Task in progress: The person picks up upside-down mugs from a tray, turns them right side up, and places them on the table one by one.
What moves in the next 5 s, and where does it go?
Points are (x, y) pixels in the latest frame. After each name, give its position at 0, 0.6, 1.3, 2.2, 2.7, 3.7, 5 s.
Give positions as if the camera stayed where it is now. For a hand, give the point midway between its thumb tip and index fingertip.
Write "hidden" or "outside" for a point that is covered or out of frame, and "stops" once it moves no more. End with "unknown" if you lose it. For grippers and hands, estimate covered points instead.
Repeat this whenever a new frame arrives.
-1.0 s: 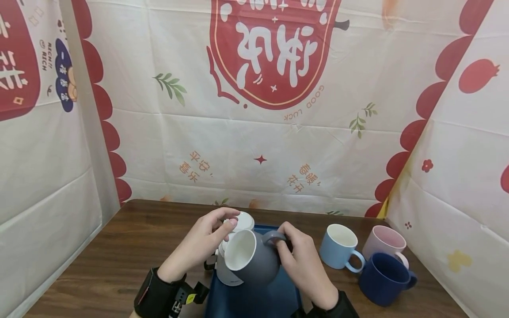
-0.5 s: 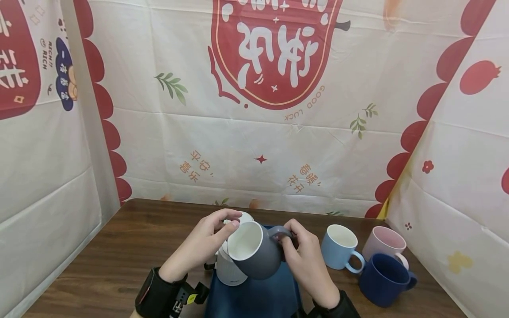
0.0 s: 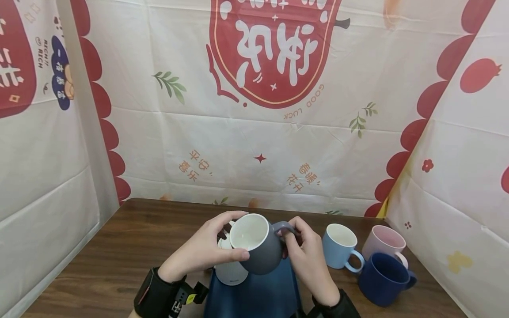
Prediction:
gray mug with white interior: (257, 244) (251, 239) (249, 242) (253, 247) (266, 232) (373, 204) (438, 261)
left hand: (257, 232) (256, 229) (257, 236) (264, 243) (260, 228) (257, 225) (254, 222)
right hand: (290, 231) (284, 232) (281, 237) (289, 250) (300, 241) (399, 221) (468, 273)

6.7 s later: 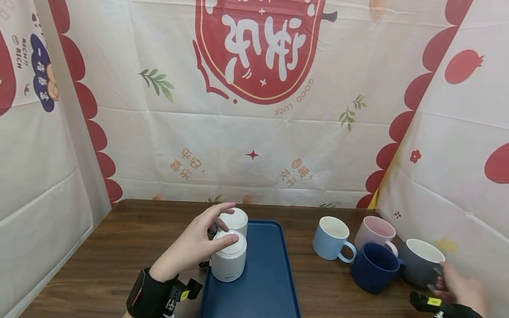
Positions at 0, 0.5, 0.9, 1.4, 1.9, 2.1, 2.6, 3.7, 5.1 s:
left hand: (246, 220) (245, 220) (240, 217) (238, 217) (236, 216) (236, 216) (236, 224) (240, 246) (249, 247)

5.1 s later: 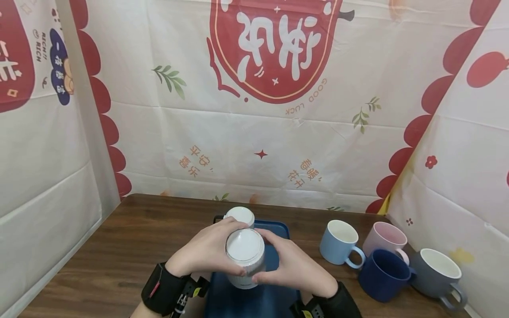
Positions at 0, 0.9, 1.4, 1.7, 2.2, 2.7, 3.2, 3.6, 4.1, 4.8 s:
white ribbed mug with black handle: (245, 258) (262, 245) (269, 238) (272, 235) (271, 231) (267, 226) (262, 222) (260, 222) (258, 228) (257, 232)
left hand: (257, 247) (260, 228) (258, 238) (262, 238) (261, 241) (258, 237) (252, 229) (250, 227) stops
right hand: (261, 249) (275, 235) (284, 225) (287, 223) (294, 222) (299, 226) (289, 228) (287, 228) (283, 227) (278, 229)

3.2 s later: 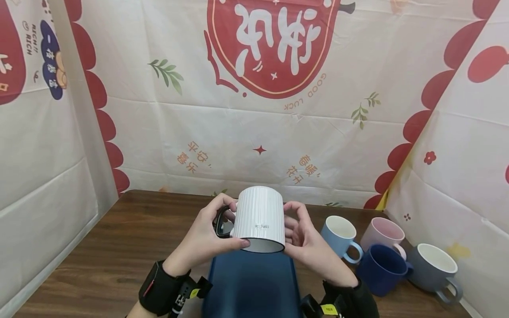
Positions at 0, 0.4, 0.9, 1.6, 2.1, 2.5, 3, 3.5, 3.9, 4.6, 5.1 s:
white ribbed mug with black handle: (260, 220) (259, 220) (257, 226) (255, 230) (257, 230) (257, 231) (260, 231) (265, 228) stops
left hand: (250, 227) (248, 225) (245, 222) (247, 222) (249, 223) (248, 223) (247, 219) stops
right hand: (287, 225) (285, 225) (281, 225) (277, 227) (277, 228) (277, 229) (276, 228) (276, 230) stops

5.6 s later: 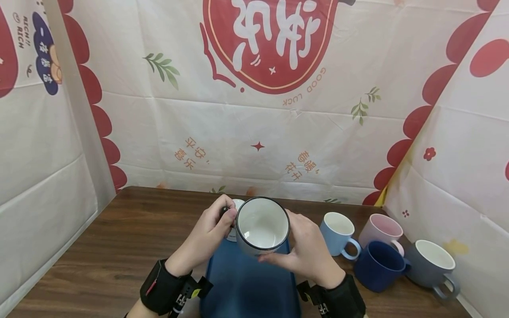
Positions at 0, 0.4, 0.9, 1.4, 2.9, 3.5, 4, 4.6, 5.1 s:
white ribbed mug with black handle: (262, 227) (261, 228) (244, 217) (214, 199) (184, 207) (179, 209) stops
left hand: (244, 215) (243, 216) (227, 205) (196, 192) (180, 206) (171, 210) (164, 207) (220, 201) (222, 209)
right hand: (271, 232) (271, 232) (277, 221) (278, 224) stops

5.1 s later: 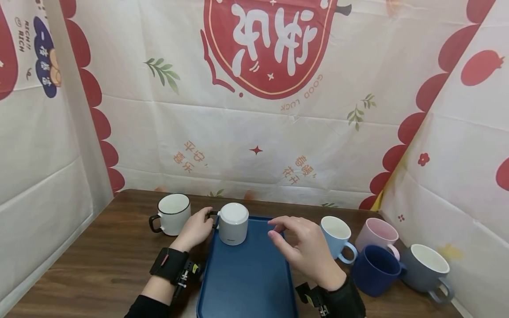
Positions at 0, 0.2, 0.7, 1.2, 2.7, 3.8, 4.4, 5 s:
white ribbed mug with black handle: (233, 224) (233, 224) (235, 222) (234, 224) (241, 226) (255, 227) (267, 224) (278, 223)
left hand: (220, 212) (221, 216) (221, 223) (223, 228) (224, 225) (233, 224) (248, 221) (244, 217)
right hand: (278, 229) (278, 228) (279, 225) (280, 227) (280, 227) (269, 228) (282, 218) (293, 212)

